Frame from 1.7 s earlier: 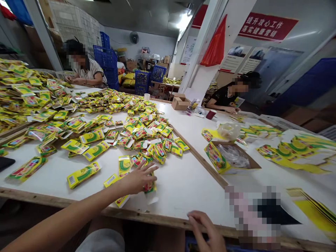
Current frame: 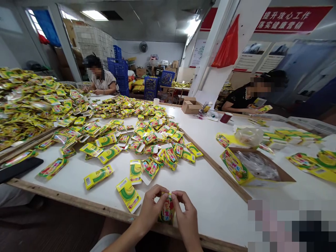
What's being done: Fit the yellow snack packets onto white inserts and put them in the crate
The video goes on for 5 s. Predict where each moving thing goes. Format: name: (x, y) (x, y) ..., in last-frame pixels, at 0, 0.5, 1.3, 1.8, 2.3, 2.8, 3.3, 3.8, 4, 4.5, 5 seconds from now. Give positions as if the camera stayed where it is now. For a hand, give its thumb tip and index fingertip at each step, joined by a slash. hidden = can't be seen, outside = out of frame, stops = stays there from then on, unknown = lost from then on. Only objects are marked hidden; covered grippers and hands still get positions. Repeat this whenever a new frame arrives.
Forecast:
yellow snack packet with white flap: (151, 169) (151, 169) (166, 210) (167, 208) (166, 206) (167, 207) (168, 209) (168, 208) (168, 208) (204, 231) hidden
yellow snack packet with red print: hidden hidden (147, 168) (147, 168) (147, 168) (147, 168) (147, 168) (147, 168) (147, 168) (147, 168) (157, 179)
left hand: (168, 193)/(169, 194) (148, 181)/(148, 172) (165, 193)/(166, 185) (165, 199)/(169, 196) (164, 198)/(167, 194) (162, 199)/(166, 191) (165, 196)/(168, 196) (167, 192)/(168, 195) (166, 196)/(169, 196) (154, 188)/(164, 180) (159, 173)/(161, 176)

